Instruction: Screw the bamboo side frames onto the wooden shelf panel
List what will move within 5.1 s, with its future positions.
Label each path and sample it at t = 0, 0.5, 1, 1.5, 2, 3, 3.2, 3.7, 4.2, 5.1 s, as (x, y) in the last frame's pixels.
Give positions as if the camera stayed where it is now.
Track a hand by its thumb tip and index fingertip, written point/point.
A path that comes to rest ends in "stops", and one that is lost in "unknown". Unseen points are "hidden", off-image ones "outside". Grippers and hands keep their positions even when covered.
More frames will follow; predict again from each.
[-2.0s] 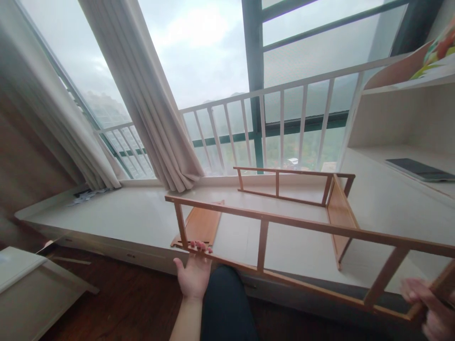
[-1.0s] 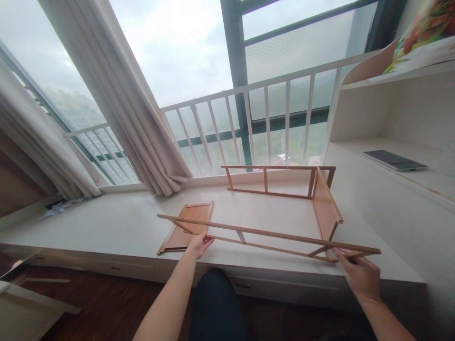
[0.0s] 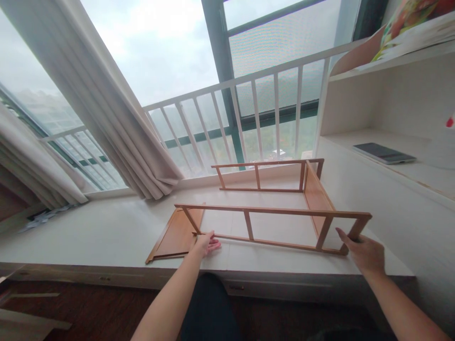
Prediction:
bamboo ladder-shaped side frame: (248, 222) (254, 220) (261, 217) (257, 221) (254, 212) (261, 210) stops
left hand: (215, 229)/(214, 234) (231, 236)/(232, 239) (280, 216)/(278, 206) (277, 213)/(272, 212) (337, 213)/(342, 199) (351, 207)/(352, 196) stops
right hand: (339, 229)/(347, 245) (347, 225)/(354, 242) (347, 228)/(353, 240) (346, 230)/(346, 238) (360, 232)/(360, 230) outside outside outside outside outside

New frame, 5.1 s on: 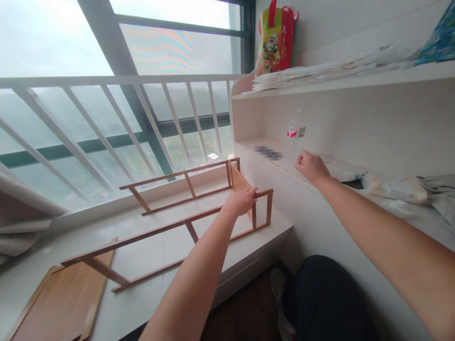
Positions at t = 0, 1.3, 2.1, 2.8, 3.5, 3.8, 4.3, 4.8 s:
small metal screw: (298, 164) (259, 199) stops
right hand: (299, 163)/(297, 161) (262, 197)/(263, 201) stops

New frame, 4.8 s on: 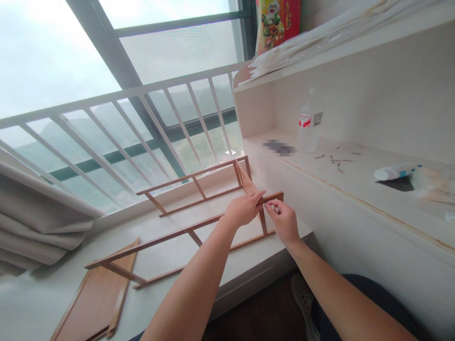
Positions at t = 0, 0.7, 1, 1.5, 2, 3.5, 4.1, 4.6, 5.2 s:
bamboo ladder-shaped side frame: (195, 237) (195, 236) (196, 235) (196, 234) (205, 235) stops
silver hex key: hidden hidden hidden hidden (279, 208) (262, 224) (276, 219) (271, 208) (271, 207)
left hand: (263, 205)/(266, 192) (263, 205)/(266, 192) (263, 205)/(265, 190) (262, 205)/(263, 189) (251, 197)/(252, 190) (256, 225)/(257, 228) (257, 219)/(257, 215) (249, 281)/(252, 295) (244, 308)/(246, 327)
right hand: (266, 204)/(265, 206) (266, 202)/(265, 204) (265, 204)/(264, 204) (265, 202)/(265, 204) (270, 203)/(271, 204) (266, 221)/(270, 227) (275, 219)/(284, 230) (275, 212)/(281, 223) (276, 212)/(283, 222)

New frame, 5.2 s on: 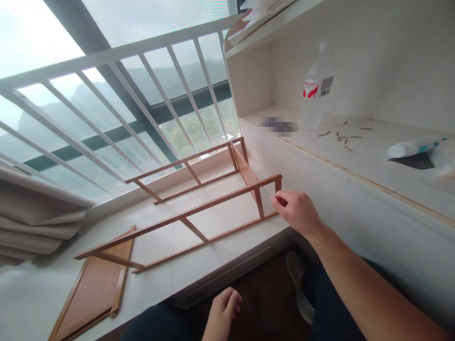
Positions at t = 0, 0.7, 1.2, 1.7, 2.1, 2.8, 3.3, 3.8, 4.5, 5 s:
left hand: (239, 289)/(242, 304) (224, 293)/(226, 308) (234, 299)/(233, 315) (235, 300)/(235, 317) (236, 300)/(235, 318) (237, 302)/(236, 319) stops
right hand: (273, 197)/(279, 208) (272, 193)/(272, 206) (269, 197)/(270, 202) (268, 195)/(266, 204) (268, 196)/(267, 207) (266, 199)/(268, 211) (266, 200)/(272, 212) (266, 200)/(271, 212) (265, 197)/(268, 210) (263, 206)/(268, 214)

